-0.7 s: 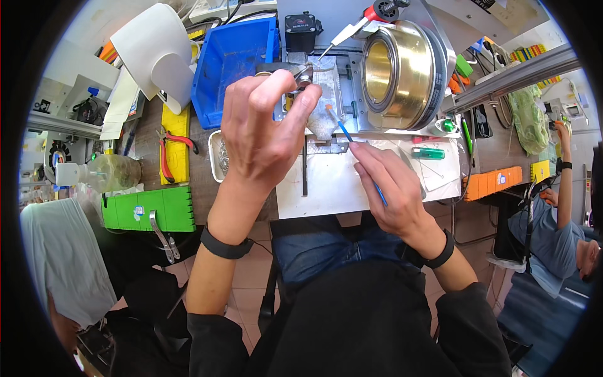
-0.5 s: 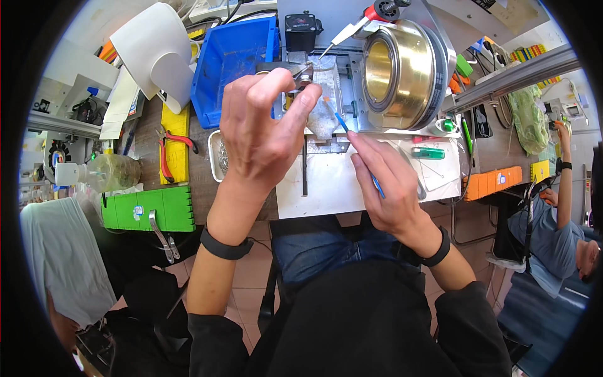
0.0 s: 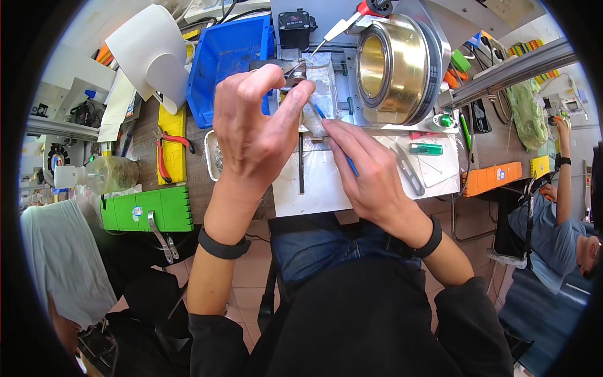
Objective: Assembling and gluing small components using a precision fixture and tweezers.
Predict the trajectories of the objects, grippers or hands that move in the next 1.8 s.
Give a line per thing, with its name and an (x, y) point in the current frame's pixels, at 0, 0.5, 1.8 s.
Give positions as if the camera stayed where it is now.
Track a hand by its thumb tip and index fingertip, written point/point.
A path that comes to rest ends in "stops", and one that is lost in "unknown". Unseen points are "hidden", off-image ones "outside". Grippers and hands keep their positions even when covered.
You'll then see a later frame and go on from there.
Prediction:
thin blue brush: (332, 130) (374, 150) (341, 152)
right hand: (336, 147)/(331, 123) (388, 165)/(376, 144) (408, 159)/(408, 126)

